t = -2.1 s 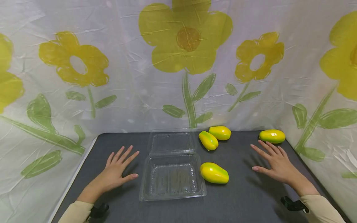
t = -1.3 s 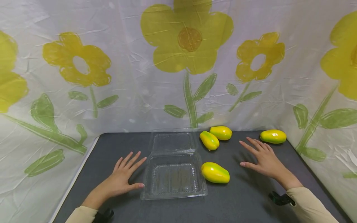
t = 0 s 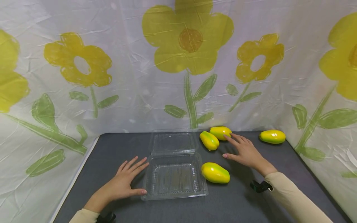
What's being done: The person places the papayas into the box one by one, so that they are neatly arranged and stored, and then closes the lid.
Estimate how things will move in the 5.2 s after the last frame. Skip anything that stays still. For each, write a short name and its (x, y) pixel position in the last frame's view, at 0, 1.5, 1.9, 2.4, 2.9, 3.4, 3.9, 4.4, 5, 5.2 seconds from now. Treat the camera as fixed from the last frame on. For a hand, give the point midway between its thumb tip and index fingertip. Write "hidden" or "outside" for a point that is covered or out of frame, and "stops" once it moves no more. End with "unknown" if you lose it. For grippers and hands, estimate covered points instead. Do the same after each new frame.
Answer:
right hand: (221, 145) (209, 139) stops

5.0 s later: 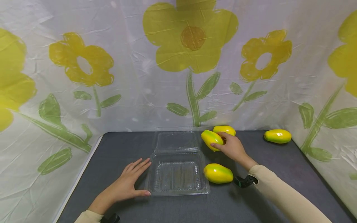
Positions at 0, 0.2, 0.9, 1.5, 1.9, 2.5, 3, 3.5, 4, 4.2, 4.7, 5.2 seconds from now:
yellow-green papaya: (212, 140) (211, 141) (204, 144) (196, 148) (191, 151) (183, 156) (177, 159) (172, 161) (170, 162) (169, 163) (167, 165) (166, 165)
right hand: (211, 139) (210, 139) (202, 143) (195, 148) (191, 151) (183, 155) (177, 158) (172, 160) (170, 162) (169, 162) (167, 165) (167, 165)

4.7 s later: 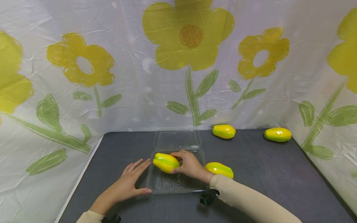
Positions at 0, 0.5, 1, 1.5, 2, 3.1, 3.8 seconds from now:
right hand: (167, 163) (167, 163) (166, 162) (167, 162) (167, 161) (180, 155) (199, 146)

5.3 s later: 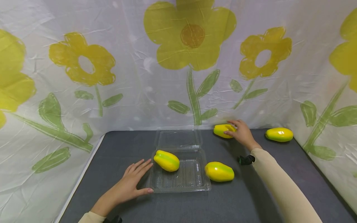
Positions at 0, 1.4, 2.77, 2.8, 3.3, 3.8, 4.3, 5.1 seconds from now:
yellow-green papaya: (225, 131) (225, 131) (226, 131) (226, 131) (227, 133) (225, 137) (220, 141) (215, 146)
right hand: (222, 126) (223, 128) (226, 129) (226, 129) (227, 131) (225, 134) (221, 138) (216, 143)

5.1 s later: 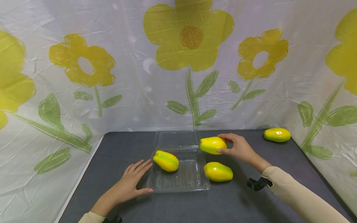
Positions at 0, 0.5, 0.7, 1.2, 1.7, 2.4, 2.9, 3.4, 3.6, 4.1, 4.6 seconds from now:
yellow-green papaya: (213, 146) (208, 147) (205, 148) (199, 149) (194, 151) (190, 153) (189, 156) (188, 158) stops
right hand: (214, 143) (209, 146) (206, 146) (200, 147) (195, 150) (191, 152) (189, 155) (188, 157) stops

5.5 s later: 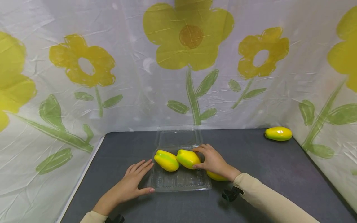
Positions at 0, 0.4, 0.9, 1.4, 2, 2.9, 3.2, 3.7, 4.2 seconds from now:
right hand: (189, 158) (192, 156) (203, 152) (219, 148) (245, 143) (266, 131) (269, 130) (271, 131) (272, 134)

